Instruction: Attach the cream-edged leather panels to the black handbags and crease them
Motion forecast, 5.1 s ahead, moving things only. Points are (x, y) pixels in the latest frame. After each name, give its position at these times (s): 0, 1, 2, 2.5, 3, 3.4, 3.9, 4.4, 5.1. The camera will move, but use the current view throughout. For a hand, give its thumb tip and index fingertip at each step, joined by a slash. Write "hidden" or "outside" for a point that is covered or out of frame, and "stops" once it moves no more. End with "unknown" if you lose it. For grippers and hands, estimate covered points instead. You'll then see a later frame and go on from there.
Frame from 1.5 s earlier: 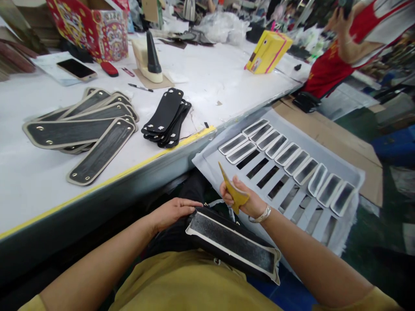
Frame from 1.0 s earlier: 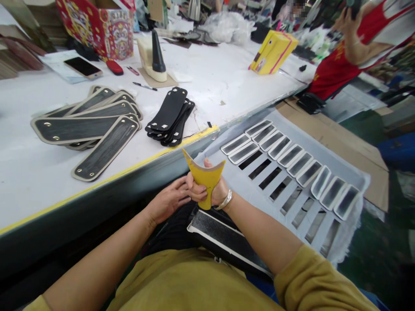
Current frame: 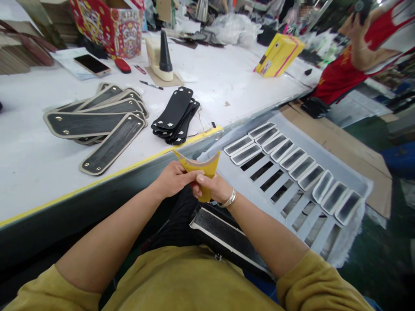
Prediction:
yellow plastic creasing tool: (203, 173) (195, 181) (199, 193) (205, 192) (212, 190) (207, 190) (204, 189) stops
black handbag with cream-edged panel: (226, 238) (226, 238) (226, 238) (226, 238) (222, 236) (231, 250) (230, 248) stops
left hand: (204, 174)/(205, 182) (198, 173)/(205, 170) (199, 185)/(207, 186) (185, 193)/(199, 188) (203, 209)/(206, 204) (197, 210)/(203, 202) stops
right hand: (200, 174)/(192, 182) (181, 195)/(188, 192) (177, 200)/(180, 189) (190, 194)/(186, 194) (208, 205)/(211, 202) (203, 207)/(206, 204) stops

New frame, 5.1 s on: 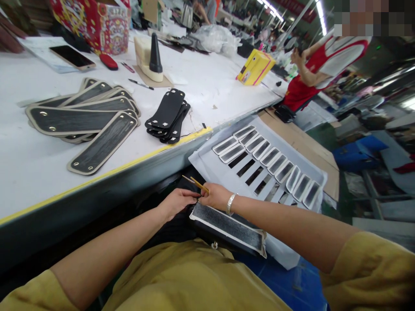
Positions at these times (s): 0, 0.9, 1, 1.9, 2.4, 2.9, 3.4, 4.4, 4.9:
yellow plastic creasing tool: (200, 186) (194, 193) (202, 188) (229, 182) (222, 169) (196, 172) (199, 187) (317, 253) (282, 253)
black handbag with cream-edged panel: (228, 230) (222, 232) (227, 231) (223, 224) (225, 223) (225, 225) (225, 225) (238, 237) (239, 232)
left hand: (199, 201)/(202, 196) (199, 199)/(199, 197) (199, 200)/(199, 198) (199, 199)/(202, 201) (197, 204)/(201, 196) (197, 186)/(200, 178) (211, 191)/(213, 183) (216, 206)/(212, 203) (259, 264)/(260, 224)
right hand: (201, 201)/(202, 197) (201, 201)/(200, 195) (202, 200)/(204, 196) (219, 179)/(217, 187) (217, 164)/(210, 174) (185, 180)/(192, 187) (188, 197)/(187, 191) (328, 252)/(299, 242) (289, 244)/(281, 257)

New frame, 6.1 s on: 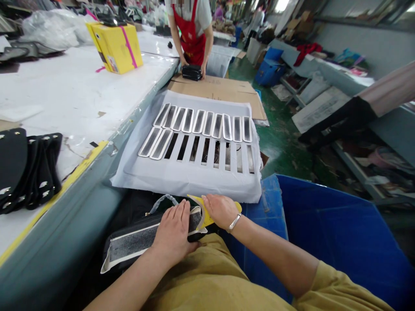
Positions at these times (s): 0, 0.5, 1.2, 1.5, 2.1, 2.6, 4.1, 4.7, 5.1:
yellow plastic creasing tool: (208, 212) (205, 211) (204, 210) (205, 210) (206, 210) (208, 211) (215, 227) (220, 216) (232, 197)
left hand: (195, 240)/(189, 205) (198, 236)/(189, 205) (198, 235)/(187, 196) (200, 235)/(190, 194) (199, 234)/(190, 200) (198, 232)/(190, 203) (199, 236)/(195, 213) (200, 234)/(192, 204) (199, 232)/(194, 210)
right hand: (203, 197)/(207, 204) (200, 196)/(205, 203) (198, 196)/(203, 203) (198, 196)/(203, 203) (196, 197)/(202, 203) (194, 199)/(201, 203) (201, 209)/(209, 218) (212, 200)/(219, 216) (225, 182)/(220, 195)

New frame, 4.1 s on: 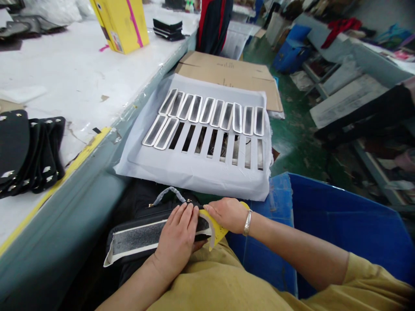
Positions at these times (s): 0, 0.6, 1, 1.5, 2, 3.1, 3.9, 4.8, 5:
yellow plastic creasing tool: (218, 226) (225, 215) (241, 197) (223, 207) (221, 228) (219, 245) (220, 242) (221, 228) (219, 223)
left hand: (201, 233)/(198, 209) (202, 232)/(195, 200) (201, 230)/(197, 206) (200, 235)/(195, 201) (197, 236)/(194, 202) (201, 246)/(196, 200) (202, 241)/(199, 203) (208, 236)/(198, 204) (208, 234)/(198, 204)
right hand: (204, 206)/(212, 215) (217, 197)/(223, 214) (235, 180)/(227, 194) (217, 195)/(217, 204) (217, 242)/(220, 222) (206, 239)/(210, 232) (208, 236)/(212, 231) (211, 231)/(214, 223) (211, 229)/(213, 221)

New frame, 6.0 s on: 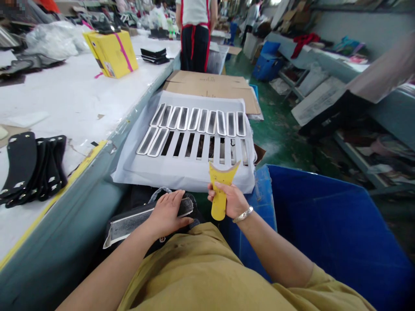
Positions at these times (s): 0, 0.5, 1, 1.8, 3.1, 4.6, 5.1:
yellow plastic creasing tool: (221, 187) (210, 177) hidden hidden (138, 240) (83, 268) (81, 263)
black handbag with cream-edged panel: (150, 222) (149, 218) (149, 221) (143, 224) (159, 210) hidden (116, 222)
left hand: (188, 217)/(184, 193) (187, 220)/(186, 193) (188, 217)/(185, 197) (176, 227)/(165, 203) (125, 219)/(121, 222) unknown
right hand: (215, 184)/(214, 182) (202, 171)/(200, 170) unknown

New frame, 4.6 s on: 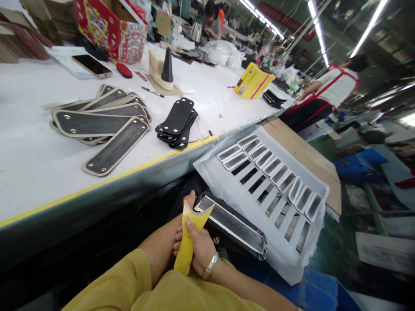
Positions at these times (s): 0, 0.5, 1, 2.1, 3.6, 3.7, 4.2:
yellow plastic creasing tool: (190, 233) (189, 227) (191, 232) (211, 248) (301, 291) (298, 288) (308, 284)
black handbag with cream-edged panel: hidden (231, 222) (235, 225) (247, 243) (243, 237) stops
right hand: (188, 216)/(181, 229) (190, 212)/(179, 224) (194, 214)/(182, 225) (210, 232)/(203, 243) (297, 277)/(287, 283) (295, 276)/(284, 279) (298, 271)/(292, 276)

